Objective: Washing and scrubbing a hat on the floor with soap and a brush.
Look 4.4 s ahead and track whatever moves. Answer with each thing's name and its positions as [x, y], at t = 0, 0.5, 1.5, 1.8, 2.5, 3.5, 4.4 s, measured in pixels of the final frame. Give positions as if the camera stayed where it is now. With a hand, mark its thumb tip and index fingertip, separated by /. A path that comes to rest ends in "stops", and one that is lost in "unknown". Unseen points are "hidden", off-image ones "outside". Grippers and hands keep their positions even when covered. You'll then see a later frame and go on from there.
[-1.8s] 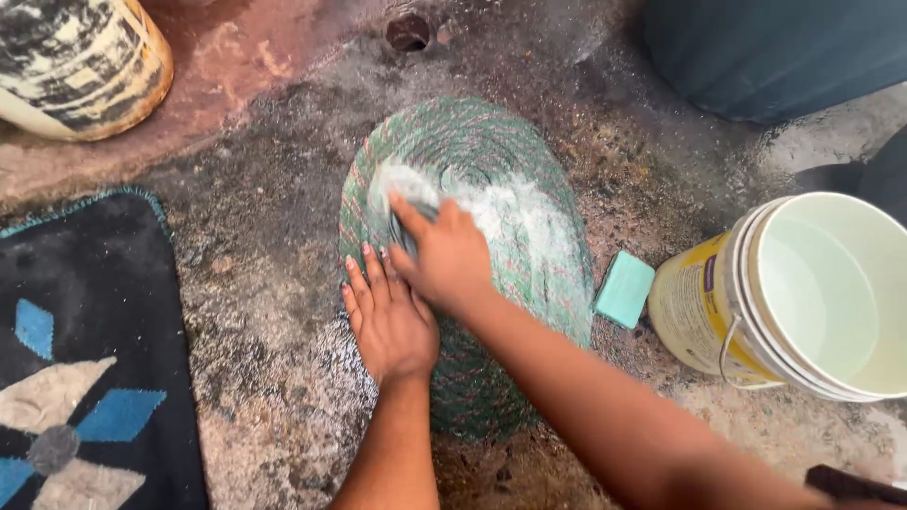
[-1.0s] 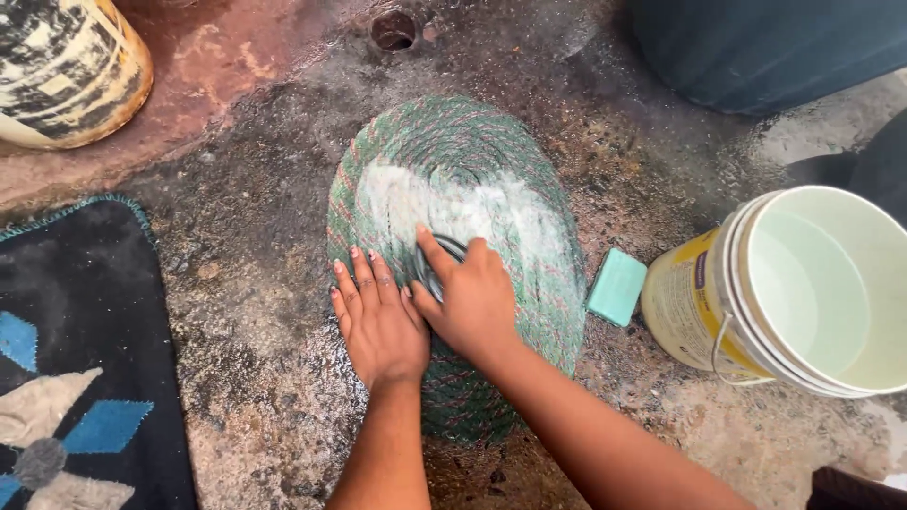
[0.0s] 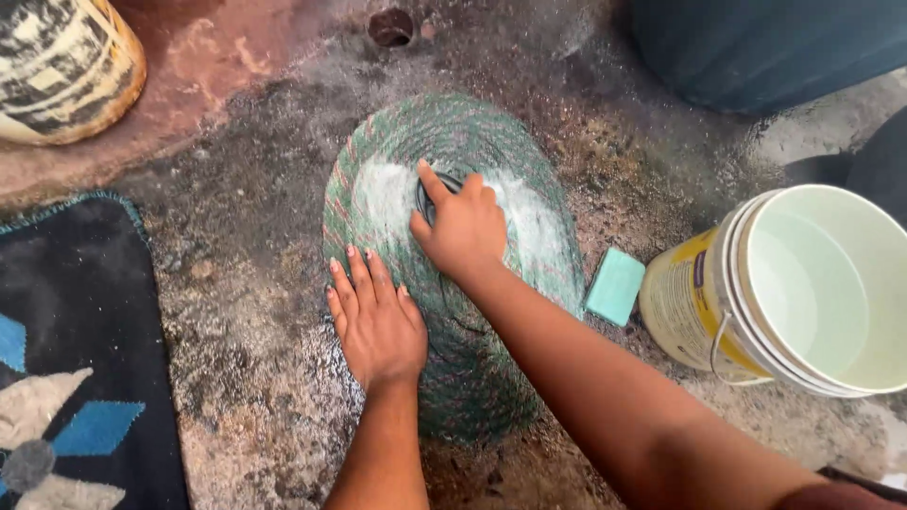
dark oval scrub brush: [444, 205] [459, 275] [422, 151] [420, 226] [422, 190] [399, 116] [384, 163]
left hand: [400, 290]/[368, 254] [399, 293]/[366, 257] [403, 294]/[370, 258] [404, 294]/[370, 257] [395, 229]/[362, 196] stops
right hand: [412, 219]/[419, 165] [431, 291]/[439, 233] [393, 172]/[397, 119] [396, 241]/[391, 183] [394, 210]/[391, 151] [375, 129]/[378, 80] [364, 183]/[343, 131]

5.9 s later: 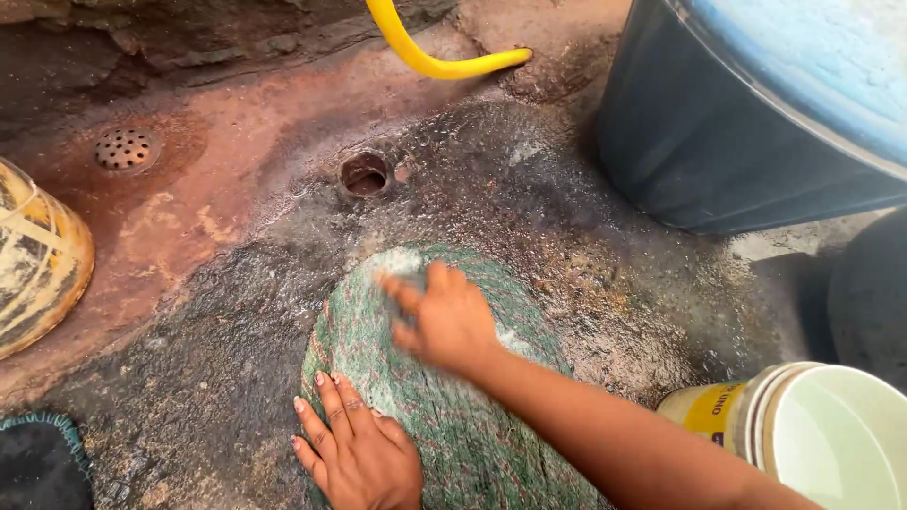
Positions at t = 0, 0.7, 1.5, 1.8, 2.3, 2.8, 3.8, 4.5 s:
dark oval scrub brush: [422, 300] [441, 313] [453, 290] [453, 408] [443, 391] [457, 361] outside outside
left hand: [375, 411]/[335, 374] [373, 410]/[330, 373] [376, 413]/[333, 376] [381, 410]/[330, 386] [413, 420]/[390, 374] [416, 417]/[394, 370] outside/[416, 460] outside/[411, 458]
right hand: [399, 332]/[378, 279] [419, 342]/[405, 288] [426, 319]/[426, 265] [425, 438]/[416, 368] [414, 408]/[415, 344] [425, 380]/[437, 322] outside/[472, 465] outside

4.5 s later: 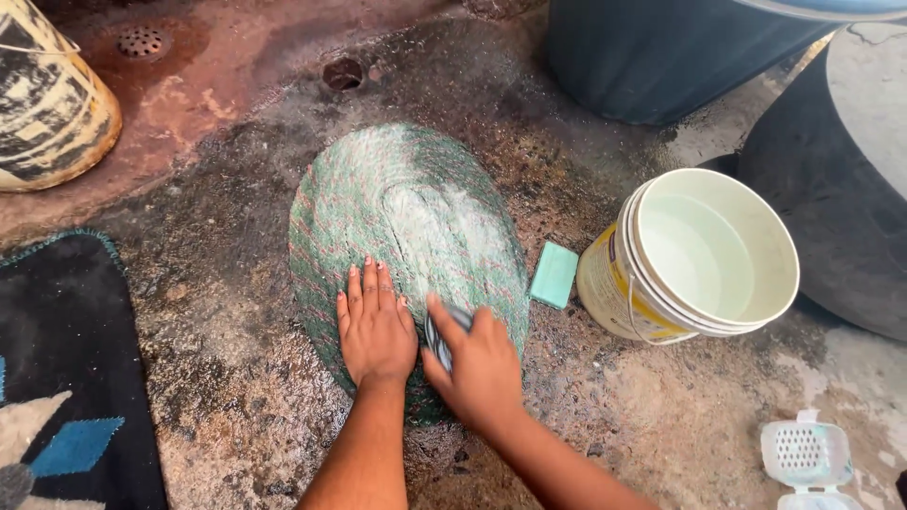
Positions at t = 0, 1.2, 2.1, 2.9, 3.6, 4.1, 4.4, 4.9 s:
dark oval scrub brush: [452, 339] [512, 303] [490, 342] [511, 328] [493, 298] [480, 288] [463, 248] [444, 294]
left hand: [399, 300]/[377, 263] [404, 298]/[381, 264] [446, 338]/[417, 301] [448, 348]/[420, 309] [433, 314]/[409, 285] [433, 312]/[411, 274] [428, 311]/[409, 272] [423, 311]/[406, 269]
right hand: [426, 351]/[431, 295] [485, 314]/[496, 264] [459, 355]/[466, 301] [484, 342]/[491, 286] [463, 316]/[470, 262] [451, 299]/[464, 245] [437, 256]/[444, 209] [425, 313]/[421, 257]

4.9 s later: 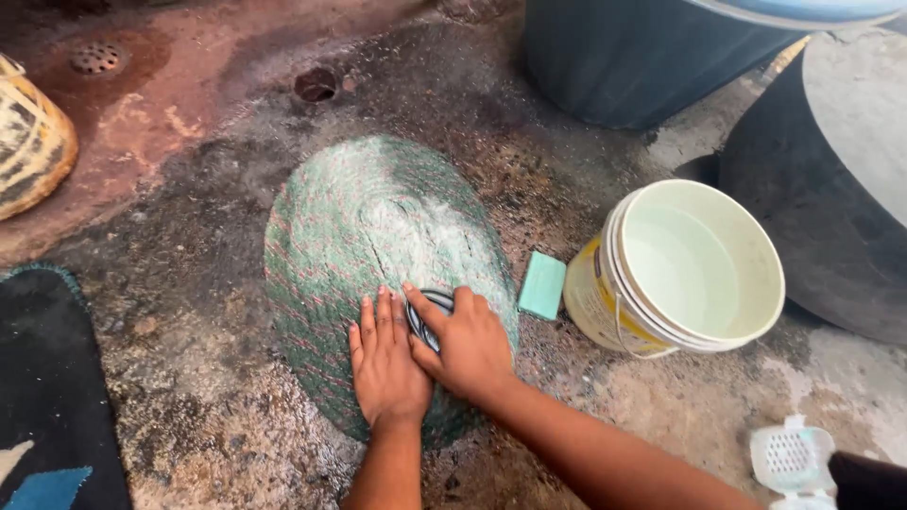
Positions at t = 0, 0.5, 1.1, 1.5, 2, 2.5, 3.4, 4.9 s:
dark oval scrub brush: [434, 319] [406, 295] [382, 265] [350, 218] [354, 311] [328, 284] [332, 324] [335, 264]
left hand: [413, 336]/[393, 292] [408, 335]/[379, 299] [405, 333]/[365, 305] [410, 340]/[368, 311] [401, 347]/[360, 324] [386, 364]/[329, 357] [388, 356]/[326, 351] [388, 359]/[331, 350]
right hand: [414, 340]/[409, 282] [387, 308]/[378, 258] [372, 284]/[348, 237] [332, 252]/[318, 214] [342, 345]/[308, 298] [319, 309]/[289, 265] [320, 360]/[288, 322] [321, 285]/[297, 241]

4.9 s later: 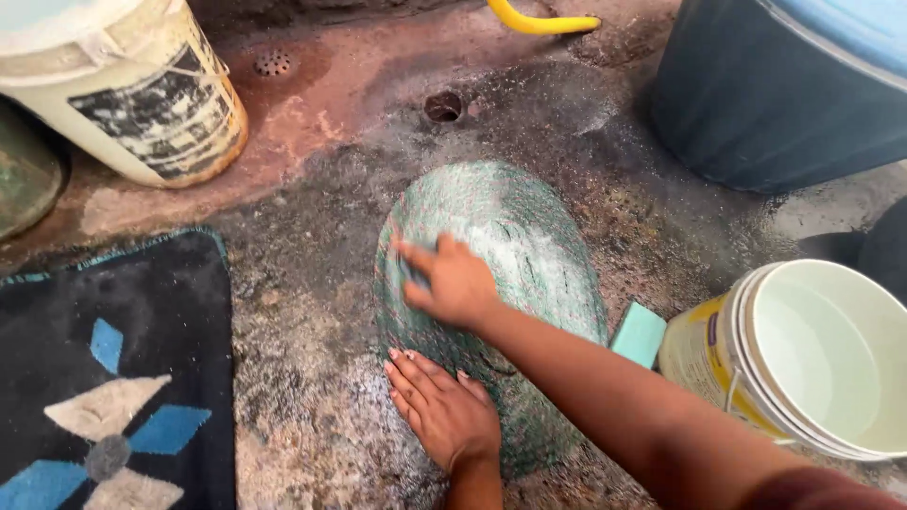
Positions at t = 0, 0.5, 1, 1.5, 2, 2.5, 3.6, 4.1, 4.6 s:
dark oval scrub brush: [427, 272] [478, 332] [481, 320] [511, 261] [533, 300] [550, 344] [544, 285] [552, 251] [575, 304]
left hand: [459, 375]/[406, 354] [456, 374]/[404, 353] [453, 370]/[401, 349] [454, 372]/[400, 352] [497, 368]/[478, 323] [493, 357]/[470, 316] [501, 362]/[487, 316] stops
right hand: [410, 290]/[396, 244] [466, 372]/[434, 319] [462, 341]/[452, 286] [480, 275]/[484, 227] [509, 315]/[498, 262] [522, 362]/[524, 305] [513, 293]/[529, 244] [518, 252]/[536, 209] [543, 307]/[568, 262]

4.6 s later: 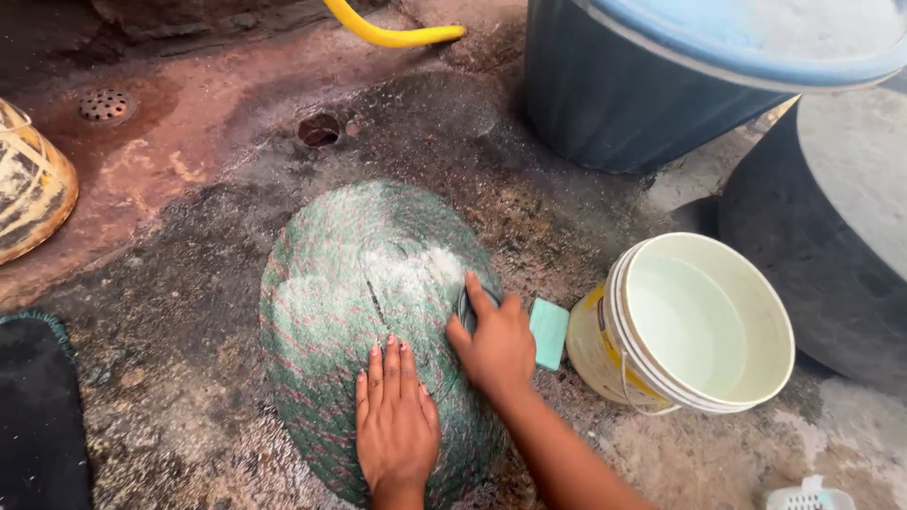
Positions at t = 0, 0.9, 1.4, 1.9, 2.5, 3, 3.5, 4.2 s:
dark oval scrub brush: [480, 315] [472, 247] [478, 329] [481, 311] [527, 333] stops
left hand: [420, 386]/[401, 341] [420, 390]/[402, 348] [424, 379]/[405, 336] [433, 371]/[406, 336] [530, 282]/[531, 237] [681, 287]/[687, 260] [643, 296]/[650, 260] [627, 274]/[602, 277]
right hand: [453, 322]/[471, 273] [447, 259]/[463, 215] [448, 343]/[465, 290] [442, 327]/[456, 272] [547, 264]/[540, 218] [707, 288]/[710, 237] [675, 294]/[667, 275] [645, 274]/[643, 271]

